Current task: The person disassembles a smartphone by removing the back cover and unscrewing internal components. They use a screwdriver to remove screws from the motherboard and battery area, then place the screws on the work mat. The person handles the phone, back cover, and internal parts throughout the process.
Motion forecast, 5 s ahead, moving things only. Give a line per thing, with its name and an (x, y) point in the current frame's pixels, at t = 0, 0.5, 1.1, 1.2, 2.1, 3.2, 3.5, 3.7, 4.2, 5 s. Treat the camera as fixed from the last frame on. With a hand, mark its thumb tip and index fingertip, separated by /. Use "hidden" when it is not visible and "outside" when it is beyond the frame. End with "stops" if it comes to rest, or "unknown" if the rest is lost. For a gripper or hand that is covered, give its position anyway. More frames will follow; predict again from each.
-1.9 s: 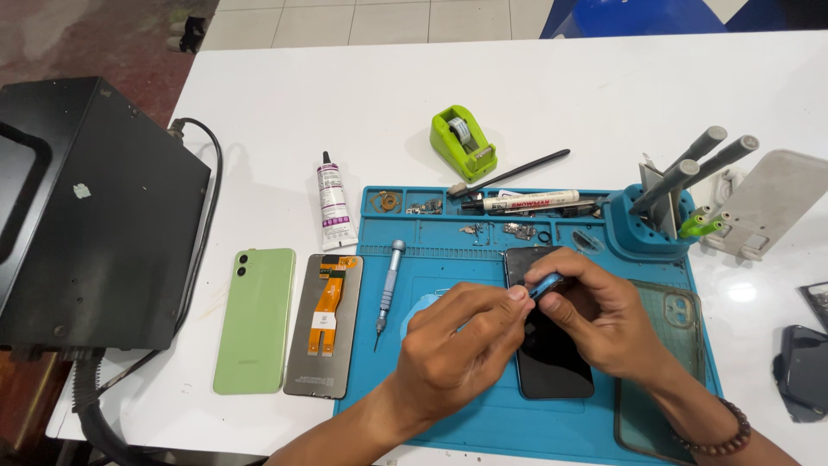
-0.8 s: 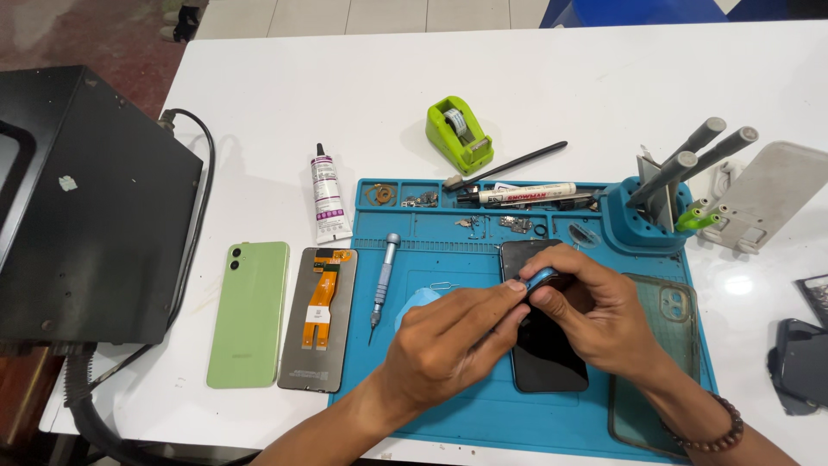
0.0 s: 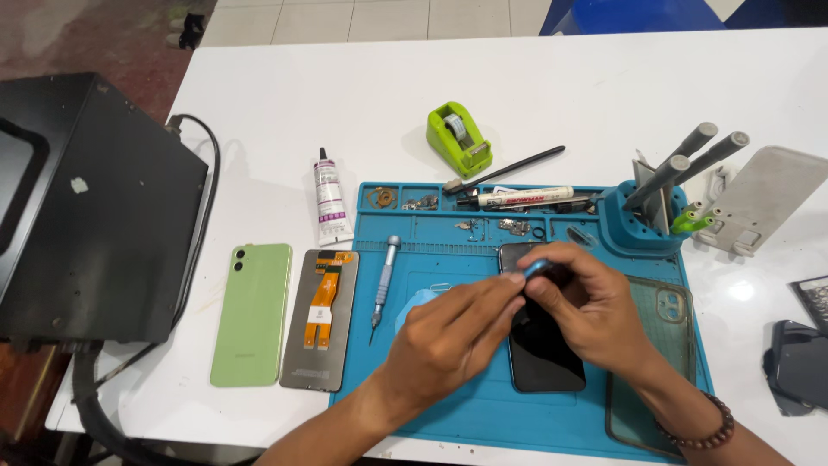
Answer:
black phone with blue edge: (536, 271) (427, 290) (337, 298) (337, 300) (320, 317) stops
smartphone with yellow-edged battery: (542, 324) (542, 324) (542, 324) (540, 323) (559, 321) (554, 309) (555, 318) (555, 324) (577, 325) (578, 319)
light blue plastic pry pick: (417, 309) (417, 309) (417, 309) (417, 309) (424, 308) (506, 275) (418, 295) (411, 309) (410, 296) (410, 296)
left hand: (519, 306)/(517, 274) (421, 306)/(389, 238) (357, 338)/(291, 286) (358, 341)/(293, 291) (437, 343)/(408, 304) (536, 276)/(535, 258) (424, 262)/(423, 257) (426, 272)/(425, 259) (405, 245)/(394, 232) (525, 218)/(526, 216)
right hand: (531, 283)/(525, 264) (465, 295)/(463, 249) (501, 279)/(500, 249) (514, 289)/(522, 248) (541, 316)/(556, 264) (580, 265)/(576, 247) (560, 256)/(558, 244) (548, 255)/(545, 251) (549, 250)/(552, 257) (569, 237)/(565, 249)

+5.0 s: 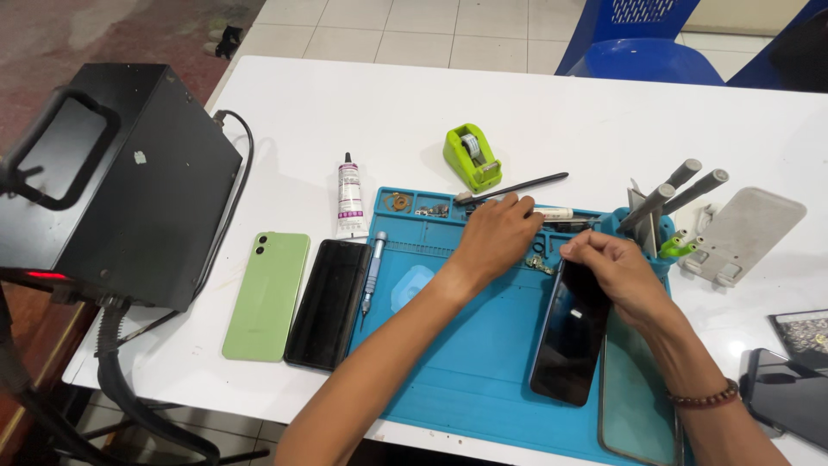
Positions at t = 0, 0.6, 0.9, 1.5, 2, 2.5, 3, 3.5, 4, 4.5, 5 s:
smartphone with yellow-edged battery: (572, 330) (573, 325) (572, 322) (572, 320) (571, 320) (571, 318) (570, 318) (570, 317) (570, 325) (572, 323) (609, 316)
thin metal tool: hidden (561, 205) (537, 238) (524, 285) (531, 290) (532, 292) (529, 293) (512, 302) (496, 311) (482, 319) (539, 272)
left hand: (530, 226)/(531, 225) (526, 216)/(538, 198) (527, 243)/(530, 235) (559, 271)/(561, 265) (559, 276)/(558, 267) (557, 280)/(555, 271) (557, 282)/(555, 271) (554, 279)/(554, 272) (553, 278)/(554, 288) (532, 262)/(543, 269) (595, 208)/(584, 202)
right hand: (570, 248)/(566, 259) (572, 246)/(567, 258) (583, 243)/(572, 253) (585, 249)/(579, 255) (580, 252)/(576, 253) (578, 255)/(576, 254) (579, 256)/(578, 255) (573, 256)/(575, 253) (575, 259)/(573, 258) (583, 255)/(580, 255) (599, 236)/(594, 244)

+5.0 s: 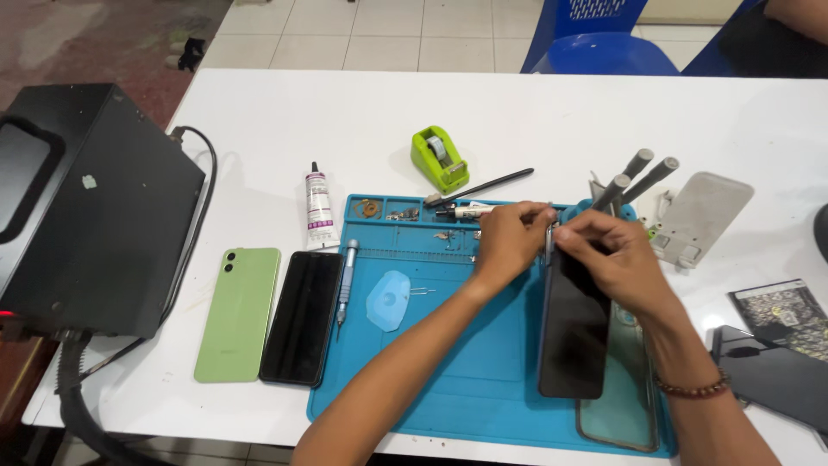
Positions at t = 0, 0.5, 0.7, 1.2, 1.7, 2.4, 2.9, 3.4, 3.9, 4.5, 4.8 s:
smartphone with yellow-edged battery: (574, 316) (522, 337) (516, 339) (518, 339) (515, 342) (513, 344) (512, 346) (512, 345) (512, 349) (512, 331) (509, 338)
light blue plastic pry pick: (388, 300) (388, 300) (388, 300) (388, 300) (388, 300) (388, 300) (388, 300) (388, 300) (388, 300) (385, 296) (409, 290)
thin metal tool: (502, 277) (551, 231) stops
SIM card tray: hidden hidden hidden hidden hidden hidden hidden (486, 288) (408, 251) (398, 256) (398, 256)
left hand: (557, 208)/(548, 202) (495, 277)/(496, 284) (488, 279)/(488, 292) (478, 278)/(489, 275) (483, 279)/(485, 281) (482, 279)/(483, 282) (483, 280)/(483, 284) (474, 282)/(477, 287) (407, 249)/(399, 239) (394, 316)/(370, 282) (400, 298)/(384, 272)
right hand: (561, 236)/(558, 244) (509, 256)/(513, 266) (502, 261)/(506, 269) (503, 261)/(507, 268) (500, 263)/(504, 269) (495, 265)/(500, 270) (493, 268)/(498, 273) (493, 269)/(501, 275) (492, 270)/(500, 277) (516, 252)/(514, 254) (517, 274)/(509, 265)

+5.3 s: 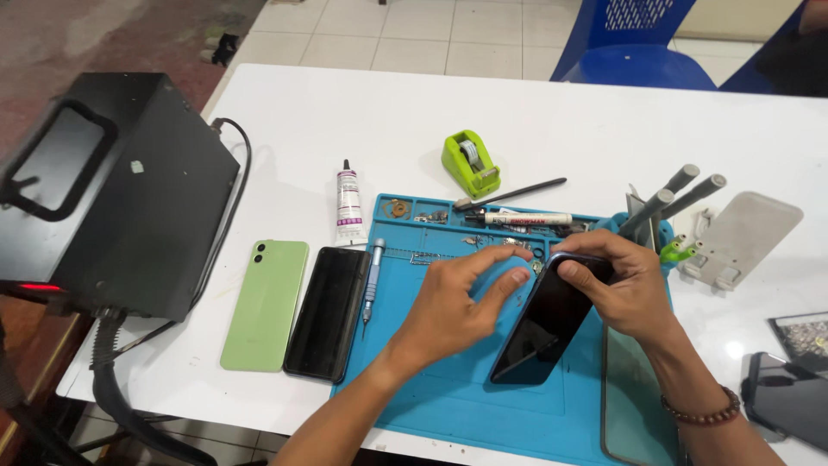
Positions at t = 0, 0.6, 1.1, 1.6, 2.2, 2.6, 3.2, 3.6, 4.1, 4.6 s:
smartphone with yellow-edged battery: (547, 320) (542, 313) (542, 314) (546, 316) (551, 314) (558, 315) (542, 308) (526, 307) (525, 313) (523, 316)
blue phone back cover with dark interior: hidden hidden hidden hidden hidden hidden (542, 292) (527, 289) (527, 294) (523, 298)
light blue plastic pry pick: (499, 280) (507, 274) (509, 276) (512, 284) (526, 272) hidden hidden hidden hidden hidden
left hand: (522, 277)/(522, 259) (526, 281)/(527, 260) (530, 273)/(525, 262) (529, 275)/(523, 264) (534, 285)/(525, 273) (533, 314)/(523, 316) (482, 318)/(493, 301) (456, 311)/(468, 298) (444, 318)/(460, 300) (449, 318)/(450, 305)
right hand: (563, 269)/(561, 252) (554, 262)/(558, 245) (549, 255)/(561, 242) (551, 249)/(560, 240) (560, 247)/(570, 241) (581, 246)/(585, 244) (541, 303)/(550, 271) (530, 318)/(556, 285) stops

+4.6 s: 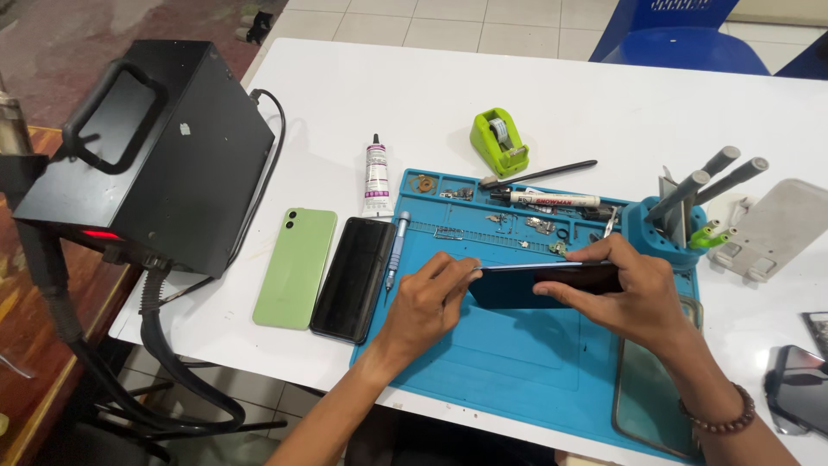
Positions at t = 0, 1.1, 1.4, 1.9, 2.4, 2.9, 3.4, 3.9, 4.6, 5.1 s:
smartphone with yellow-edged battery: (542, 283) (547, 285) (545, 285) (539, 285) (537, 272) (545, 289) (553, 298) (555, 292) (571, 289) (557, 291)
blue phone back cover with dark interior: (543, 265) (549, 269) (548, 265) (538, 267) (537, 255) (540, 283) (550, 285) (555, 276) (573, 275) (559, 278)
light blue plastic pry pick: hidden hidden hidden (439, 279) (442, 263) (513, 304) (527, 306) (500, 279) (512, 267) (508, 280)
left hand: (469, 281)/(471, 268) (479, 283)/(479, 271) (469, 280)/(477, 269) (463, 263)/(463, 261) (460, 260)/(462, 242) (500, 303)/(524, 288) (518, 305)/(534, 290) (494, 280)/(511, 264) (528, 270)/(528, 255) (507, 280)/(511, 260)
right hand: (549, 292)/(578, 259) (557, 295)/(582, 264) (554, 293)/(582, 260) (549, 293)/(581, 265) (557, 292)/(559, 264) (549, 324)/(526, 256) (590, 294)/(520, 261) (608, 286)/(522, 257) (625, 283)/(539, 255) (612, 293)/(542, 262)

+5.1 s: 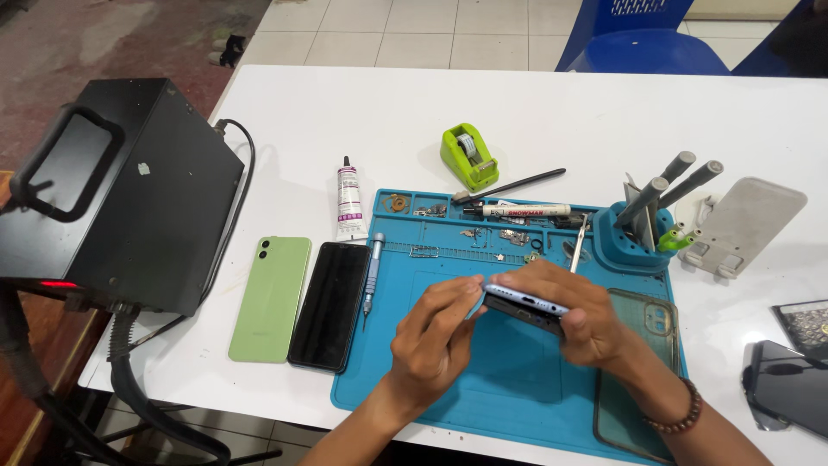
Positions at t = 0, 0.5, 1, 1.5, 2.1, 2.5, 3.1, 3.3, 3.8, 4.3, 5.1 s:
smartphone with yellow-edged battery: (525, 312) (557, 308) (524, 283) (514, 273) (522, 269) (528, 267) (539, 262) (535, 257) (475, 262) (470, 265) (458, 290)
blue phone back cover with dark interior: (527, 299) (557, 303) (524, 276) (514, 268) (521, 261) (527, 256) (539, 233) (534, 230) (500, 254) (534, 263) (563, 283)
light blue plastic pry pick: (476, 306) (556, 326) (518, 295) (484, 274) (455, 263) (448, 252) (413, 234) (412, 238) (410, 250) stops
left hand: (476, 304)/(475, 287) (544, 330)/(552, 309) (508, 306)/(521, 280) (479, 288)/(490, 266) (451, 271)/(458, 255) (444, 263)/(451, 245) (418, 237)/(411, 220) (436, 243)/(406, 206) (476, 255)/(470, 216) (479, 270)/(470, 234) (462, 255)/(465, 283)
right hand: (577, 313)/(510, 283) (574, 341)/(540, 291) (542, 317)/(522, 268) (566, 288)/(525, 263) (583, 263)/(545, 260) (590, 259)/(550, 254) (608, 230)/(565, 248) (602, 241)/(559, 245) (501, 308)/(506, 252) (549, 274)/(535, 243) (568, 274)/(593, 233)

